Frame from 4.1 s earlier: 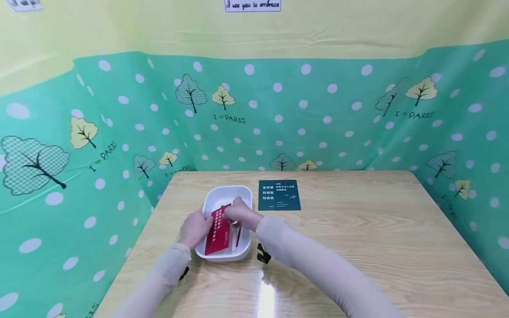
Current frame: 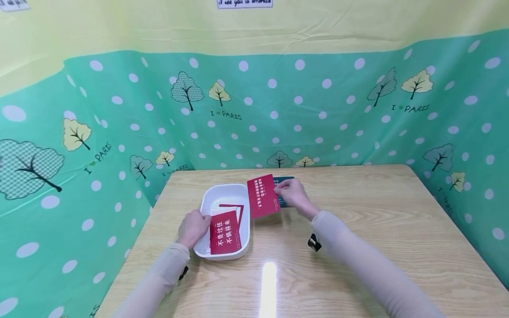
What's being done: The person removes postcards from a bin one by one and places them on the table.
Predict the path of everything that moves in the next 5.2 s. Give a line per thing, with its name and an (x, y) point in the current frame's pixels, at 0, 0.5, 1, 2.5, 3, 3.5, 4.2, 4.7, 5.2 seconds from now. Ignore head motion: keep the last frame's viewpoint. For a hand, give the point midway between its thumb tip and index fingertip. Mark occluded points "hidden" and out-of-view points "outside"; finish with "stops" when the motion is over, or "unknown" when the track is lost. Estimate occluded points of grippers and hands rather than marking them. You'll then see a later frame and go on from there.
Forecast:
red postcard with small white text: (263, 196) (280, 190) (294, 187) (298, 190) stops
right hand: (273, 190) (291, 185) (305, 183) (309, 187) (309, 188) (308, 188) (308, 189) (304, 197) (302, 217)

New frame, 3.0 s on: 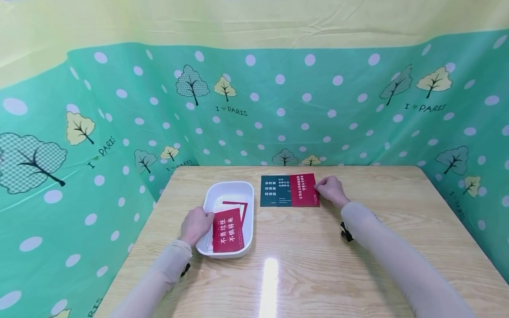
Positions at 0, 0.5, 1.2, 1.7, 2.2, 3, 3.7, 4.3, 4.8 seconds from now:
right hand: (315, 188) (314, 188) (314, 189) (310, 197) (307, 217) (311, 217) (313, 215) (312, 210) (312, 205)

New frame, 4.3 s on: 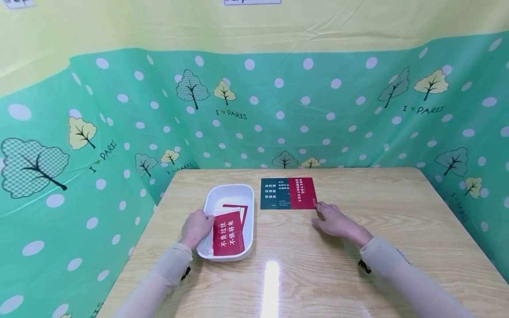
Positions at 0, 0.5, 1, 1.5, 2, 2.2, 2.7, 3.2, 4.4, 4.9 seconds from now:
red postcard with large white text: (228, 233) (228, 233) (228, 233) (228, 233) (228, 233) (228, 233) (228, 233) (227, 235) (223, 223) (226, 216)
right hand: (312, 212) (312, 207) (303, 190) (268, 177) (232, 182) (225, 189) (227, 216) (225, 227) (226, 211) (228, 205)

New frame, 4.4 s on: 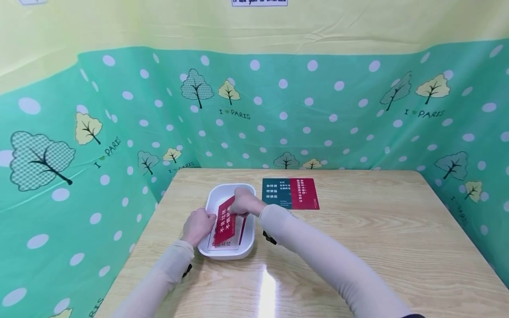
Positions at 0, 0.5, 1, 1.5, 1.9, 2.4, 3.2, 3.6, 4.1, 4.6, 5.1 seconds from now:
red postcard with large white text: (225, 222) (228, 215) (233, 212) (241, 207) (247, 202) (264, 196) (289, 194) (303, 192) (317, 190) (320, 191) (320, 193)
right hand: (228, 210) (231, 204) (234, 199) (244, 193) (251, 190) (270, 187) (297, 186) (312, 184) (326, 183) (330, 183) (328, 187)

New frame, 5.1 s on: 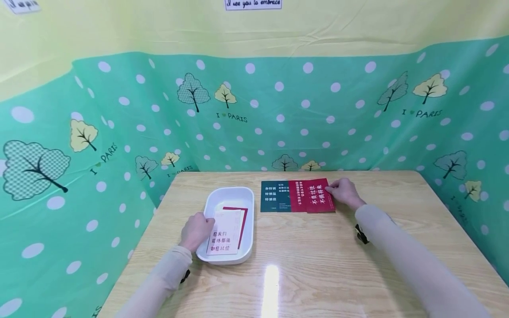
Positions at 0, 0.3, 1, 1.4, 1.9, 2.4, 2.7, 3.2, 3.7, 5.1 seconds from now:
right hand: (327, 189) (328, 190) (328, 190) (327, 193) (327, 213) (328, 214) (330, 212) (332, 230) (323, 232) (250, 219)

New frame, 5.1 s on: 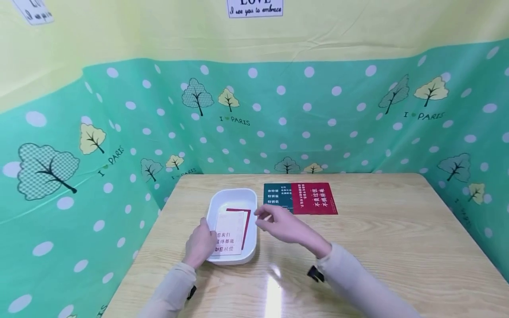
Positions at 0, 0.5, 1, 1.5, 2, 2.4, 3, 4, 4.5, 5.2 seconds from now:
white postcard with red text: (228, 233) (228, 233) (227, 234) (226, 233) (221, 229) (222, 228) (224, 229) (240, 216) (251, 210) (271, 205)
right hand: (253, 220) (227, 212) (224, 221) (228, 219) (223, 219) (224, 222) (227, 224) (248, 213) (259, 208) (281, 203)

